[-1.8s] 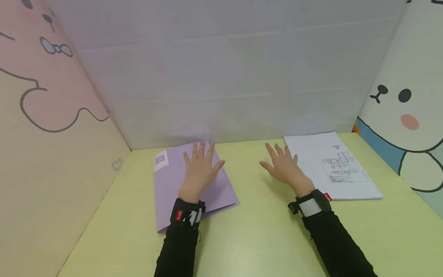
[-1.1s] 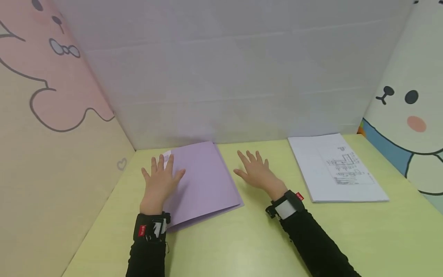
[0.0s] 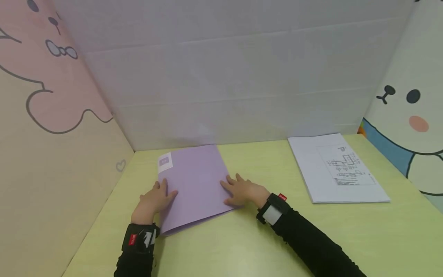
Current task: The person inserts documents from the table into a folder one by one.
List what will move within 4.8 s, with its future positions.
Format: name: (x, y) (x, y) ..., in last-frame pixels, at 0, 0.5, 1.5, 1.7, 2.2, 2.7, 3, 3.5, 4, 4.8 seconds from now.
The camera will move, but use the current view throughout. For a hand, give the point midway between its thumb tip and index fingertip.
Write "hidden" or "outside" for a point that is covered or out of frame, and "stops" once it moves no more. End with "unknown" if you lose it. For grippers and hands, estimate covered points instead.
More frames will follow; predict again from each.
purple folder with metal clip: (197, 187) (197, 187) (223, 188) (230, 187) (246, 187) (254, 187) stops
left hand: (169, 185) (171, 188) (199, 187) (205, 186) (221, 184) (229, 184) (233, 187) (247, 204) (250, 215) (253, 209)
right hand: (221, 192) (226, 196) (256, 207) (263, 208) (278, 212) (287, 213) stops

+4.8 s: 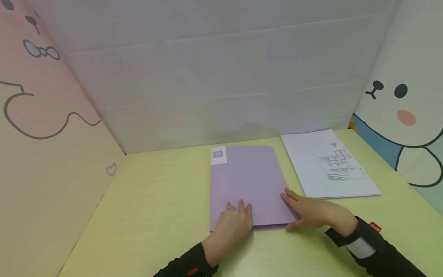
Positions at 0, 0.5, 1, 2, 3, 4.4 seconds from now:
purple folder with metal clip: (249, 185) (250, 183) (248, 179) (242, 189) (220, 185) (227, 189)
left hand: (248, 209) (245, 205) (241, 203) (208, 193) (155, 184) (192, 201)
right hand: (283, 211) (286, 198) (282, 206) (263, 208) (266, 207) (271, 205)

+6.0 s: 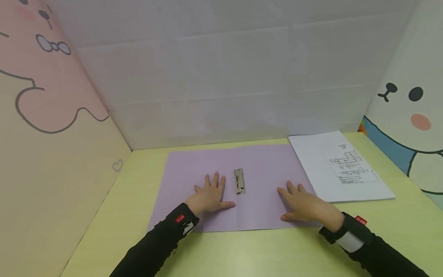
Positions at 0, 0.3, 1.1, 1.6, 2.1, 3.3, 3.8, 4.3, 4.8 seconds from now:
right hand: (279, 205) (276, 202) (262, 200) (246, 196) (239, 192) stops

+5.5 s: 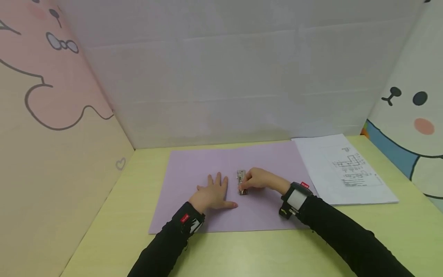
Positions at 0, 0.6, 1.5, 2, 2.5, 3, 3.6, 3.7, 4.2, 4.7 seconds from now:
right hand: (242, 190) (238, 184) (235, 178) (232, 176) (232, 169) (234, 163) (234, 159) (234, 159) stops

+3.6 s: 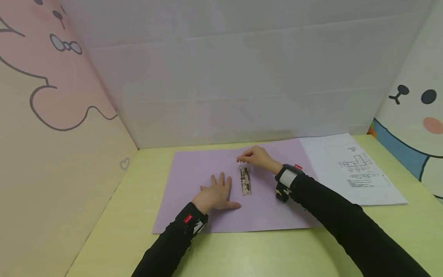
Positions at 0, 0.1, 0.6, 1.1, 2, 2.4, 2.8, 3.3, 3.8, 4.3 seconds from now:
right hand: (237, 159) (237, 160) (238, 160) (240, 162) (242, 162) (247, 159) (262, 162) (288, 154) (323, 154) (358, 171)

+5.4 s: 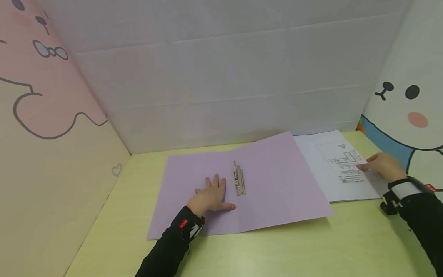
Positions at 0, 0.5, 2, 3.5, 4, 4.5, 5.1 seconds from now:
white sheet with printed diagram: (336, 165) (337, 165) (344, 161) (349, 144) (334, 145) (322, 152) (306, 158)
right hand: (364, 166) (366, 165) (378, 156) (388, 146) (370, 146) (351, 150) (331, 152)

